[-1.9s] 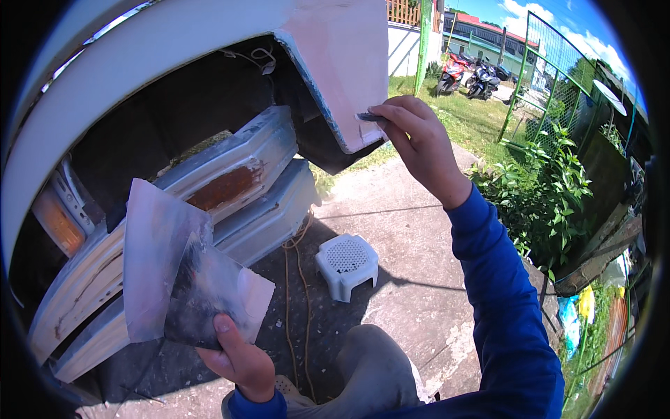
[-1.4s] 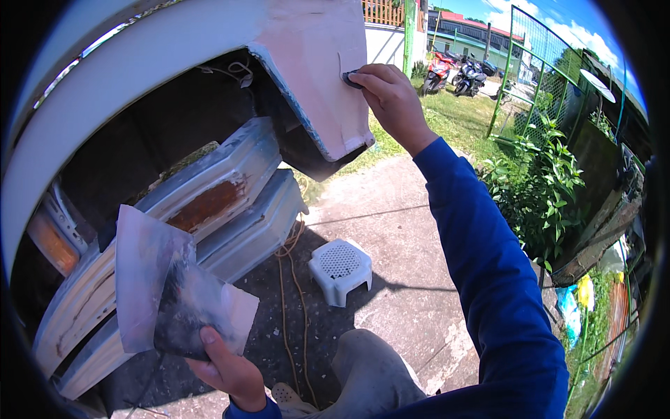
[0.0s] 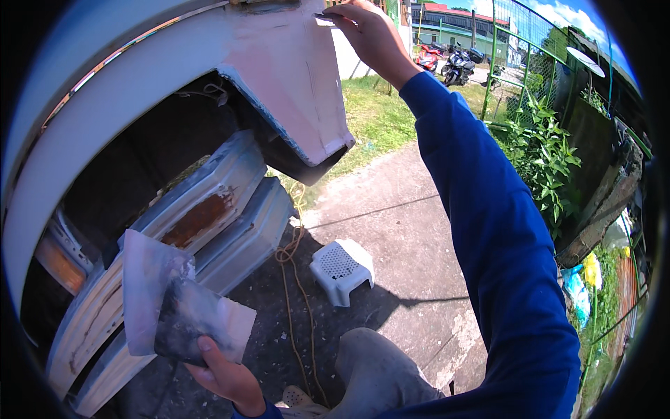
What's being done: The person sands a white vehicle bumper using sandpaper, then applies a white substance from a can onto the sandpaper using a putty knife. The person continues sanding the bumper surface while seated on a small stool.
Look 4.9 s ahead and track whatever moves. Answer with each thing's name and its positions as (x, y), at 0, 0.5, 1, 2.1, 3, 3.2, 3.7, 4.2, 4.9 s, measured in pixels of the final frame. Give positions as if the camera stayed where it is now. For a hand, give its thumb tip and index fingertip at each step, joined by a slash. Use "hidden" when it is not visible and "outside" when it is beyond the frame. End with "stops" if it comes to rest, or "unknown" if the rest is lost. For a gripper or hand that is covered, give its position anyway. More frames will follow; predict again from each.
small dark putty spreader: (326, 16) hidden hidden (309, 16) (324, 31) (327, 34) (314, 28) (299, 21) hidden
right hand: (339, 17)/(330, 12) outside (326, 0)/outside (321, 13)/(310, 6) outside (334, 32)/(323, 26) outside (310, 26)/(298, 16) (316, 13)/(307, 5)

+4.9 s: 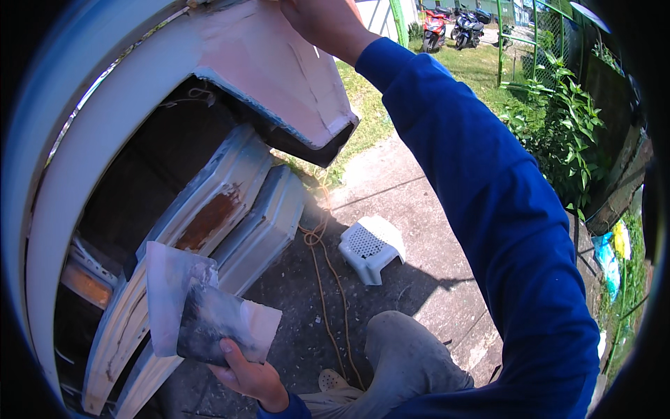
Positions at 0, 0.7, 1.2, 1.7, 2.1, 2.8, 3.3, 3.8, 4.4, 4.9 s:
small dark putty spreader: hidden hidden (284, 33) (270, 42) (306, 88) (265, 21) (329, 141) (306, 301) (313, 262) (309, 110)
putty-smeared scraper and mixing sheet: (205, 307) (205, 306) (203, 308) (204, 311) (211, 305) (217, 302) (220, 301) (223, 284) (203, 296) (209, 294)
left hand: (219, 343)/(202, 327) (219, 344)/(201, 326) (217, 347)/(202, 328) (219, 349)/(204, 329) (225, 345)/(207, 326) (229, 343)/(213, 325) (234, 340)/(218, 321) (256, 326)/(236, 302) (240, 332)/(218, 311) (232, 332)/(212, 312)
right hand: outside outside (299, 33)/(285, 27) (292, 37)/(275, 34) (323, 94)/(309, 86) (286, 26)/(268, 22) (347, 147)/(333, 142) (336, 308)/(312, 304) (339, 262)/(319, 259) (327, 119)/(309, 115)

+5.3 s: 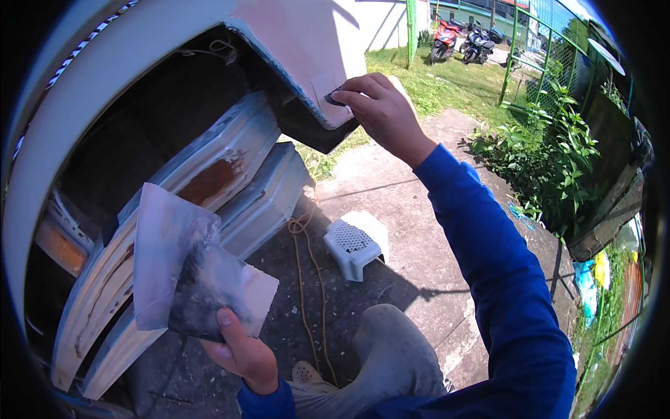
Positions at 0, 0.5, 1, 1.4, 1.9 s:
small dark putty spreader: (334, 98) (309, 82) (346, 122) (324, 78) (355, 108)
right hand: (353, 114)/(338, 104) (337, 89)/(317, 80) (364, 122)/(348, 117) (346, 93)/(328, 83) (375, 117)/(360, 111)

